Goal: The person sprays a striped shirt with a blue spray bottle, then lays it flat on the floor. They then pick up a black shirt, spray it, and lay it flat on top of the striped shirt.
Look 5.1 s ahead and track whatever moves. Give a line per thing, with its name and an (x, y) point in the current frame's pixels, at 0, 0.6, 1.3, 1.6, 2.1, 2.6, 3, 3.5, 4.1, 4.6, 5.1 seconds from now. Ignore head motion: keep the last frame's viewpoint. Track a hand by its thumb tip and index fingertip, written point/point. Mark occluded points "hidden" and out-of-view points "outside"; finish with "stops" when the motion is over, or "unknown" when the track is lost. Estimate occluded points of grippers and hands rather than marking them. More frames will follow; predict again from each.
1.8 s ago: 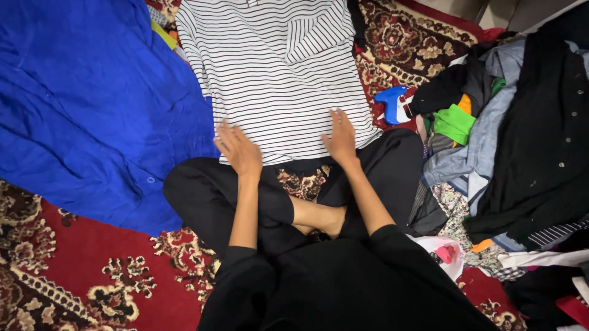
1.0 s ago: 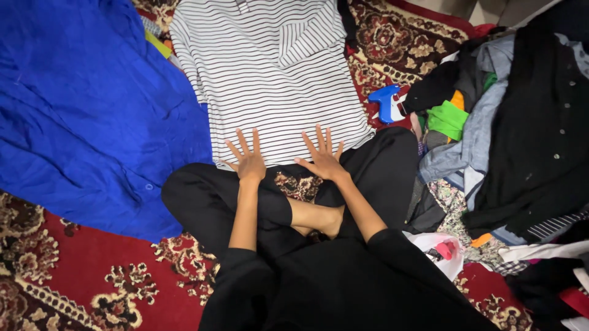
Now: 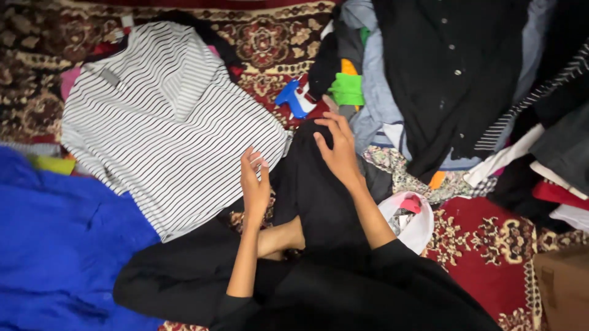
black button-up shirt: (448, 64) (448, 64) (448, 64) (448, 64) (448, 64) (448, 64) (448, 64) (430, 60) (404, 82) (381, 103) (357, 122)
left hand: (264, 163)/(250, 148) (355, 129)/(352, 115) (391, 97)/(390, 83) (400, 86)/(388, 67) (409, 62)/(391, 49) (415, 61)/(396, 48) (408, 63)/(399, 61) (400, 83)/(398, 73) (363, 128)/(366, 123) (340, 147)/(345, 140) (307, 166)/(307, 154)
right hand: (317, 134)/(316, 122) (426, 112)/(430, 103) (485, 81)/(495, 72) (481, 67)/(509, 51) (488, 49)/(536, 41) (483, 51)/(521, 46) (473, 74)/(491, 66) (462, 82)/(477, 67) (415, 114)/(431, 102) (380, 133)/(391, 124) (352, 146)/(355, 140)

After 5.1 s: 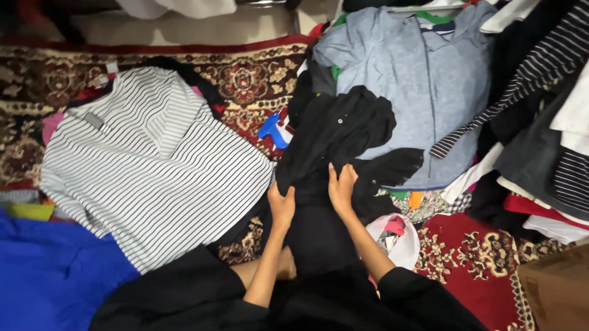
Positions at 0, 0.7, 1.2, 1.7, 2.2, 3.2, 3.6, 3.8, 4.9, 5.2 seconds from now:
black button-up shirt: (336, 143) (273, 196) (224, 224) (233, 225) (238, 236) (252, 239) (248, 241) (246, 240) (229, 230) (227, 226)
left hand: (291, 187)/(290, 175) (218, 235)/(212, 224) (175, 256)/(157, 244) (206, 246)/(203, 243) (212, 230)/(199, 228) (217, 220)/(212, 215) (208, 215)/(208, 219) (193, 217)/(197, 223) (138, 254)/(143, 252) (140, 250)/(142, 251)
right hand: (333, 166)/(335, 160) (285, 195)/(282, 194) (257, 212)/(263, 207) (260, 220)/(269, 204) (247, 231)/(254, 229) (245, 207)/(245, 202) (233, 211)/(232, 203) (233, 211)/(232, 202) (259, 182)/(259, 184) (263, 175)/(259, 177)

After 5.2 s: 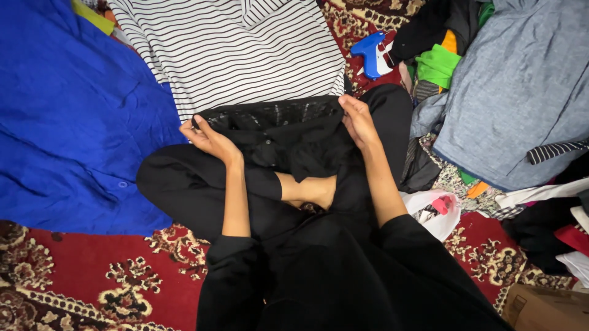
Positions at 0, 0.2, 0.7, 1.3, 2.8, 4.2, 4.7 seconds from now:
black button-up shirt: (281, 136) (280, 133) (288, 132) (285, 130) (294, 130) (283, 127) (283, 127)
left hand: (195, 119)/(196, 122) (201, 113)/(198, 116) (232, 119)/(238, 115) (255, 119)/(228, 93) (297, 128)/(300, 110) (422, 205)/(445, 207) (416, 209)/(420, 199)
right hand: (340, 100)/(334, 100) (340, 98)/(336, 97) (339, 96)/(334, 95) (326, 102)/(325, 87) (336, 126)/(336, 114) (435, 215)/(438, 214) (429, 216)/(435, 210)

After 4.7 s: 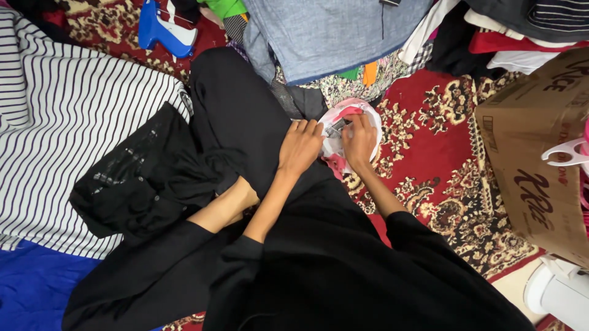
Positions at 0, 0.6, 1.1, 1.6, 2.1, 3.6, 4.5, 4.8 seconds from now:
small black-and-white patterned tag: hidden (341, 129) (306, 132) (259, 123) (238, 123) (237, 129) (236, 132) (239, 128)
left hand: (324, 138)/(321, 125) (322, 137)/(322, 123) (291, 121)/(292, 116) (254, 126)/(257, 121) (232, 124)/(232, 118) (233, 122)/(232, 120) (229, 128)/(233, 125) (230, 127)/(231, 123)
right hand: (346, 128)/(345, 120) (344, 120)/(343, 117) (304, 121)/(309, 110) (263, 118)/(262, 107) (243, 117)/(238, 101) (245, 117)/(249, 106) (242, 120)/(242, 117) (245, 121)/(240, 115)

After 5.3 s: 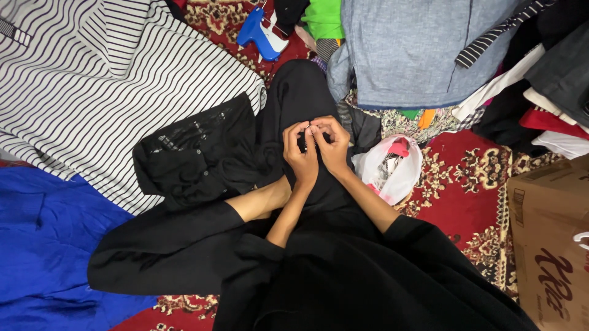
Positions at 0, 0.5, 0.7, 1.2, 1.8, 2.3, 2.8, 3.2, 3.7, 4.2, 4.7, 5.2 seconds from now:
blue and white tagging gun: (260, 34) (260, 34) (260, 34) (260, 34) (260, 34) (260, 34) (260, 34) (260, 34) (260, 34) (252, 28) (243, 34) (243, 64)
small black-and-white patterned tag: (308, 134) (317, 143) (316, 142) (311, 136) (307, 136) (281, 131) (219, 158) (216, 150) stops
left hand: (306, 128)/(307, 124) (311, 130)/(312, 127) (310, 130)/(311, 130) (296, 130)/(297, 131) (287, 120)/(286, 109) (276, 138)/(275, 140) (218, 163)/(218, 168) (216, 156)/(213, 157) (215, 156)/(212, 160) (213, 156)/(212, 158) stops
right hand: (313, 126)/(313, 122) (316, 125)/(326, 117) (317, 126)/(326, 117) (316, 126)/(324, 117) (312, 124)/(319, 115) (279, 108)/(274, 106) (253, 95)/(252, 88) (254, 95)/(252, 88) (250, 65)/(247, 70) (261, 54)/(260, 27) (250, 59)/(259, 34) (240, 88)/(234, 75)

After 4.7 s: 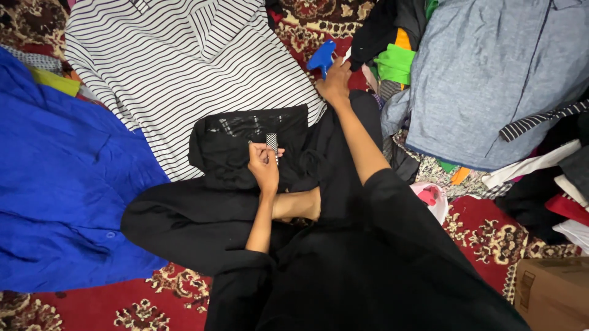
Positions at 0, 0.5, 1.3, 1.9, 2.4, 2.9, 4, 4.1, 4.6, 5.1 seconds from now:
black button-up shirt: (248, 147) (248, 147) (248, 147) (248, 147) (248, 147) (248, 147) (258, 153) (257, 155) (260, 159) (261, 159)
blue and white tagging gun: (324, 58) (325, 79) (304, 140) (299, 146) (297, 146) (295, 143) (290, 151) (286, 151) stops
left hand: (269, 148)/(268, 150) (270, 148)/(269, 148) (270, 148)/(266, 147) (265, 149)/(263, 147) (274, 148)/(273, 145) (262, 143)/(260, 138) (239, 136)/(238, 135) (239, 139)/(239, 137) (251, 139)/(250, 139) (255, 140)/(252, 137)
right hand: (321, 80)/(336, 62) (315, 99)/(312, 86) (304, 143)/(291, 141) (291, 148)/(294, 142) (291, 154)/(293, 146) (286, 151)/(289, 144) (289, 158)/(284, 151) (285, 159)/(280, 152) stops

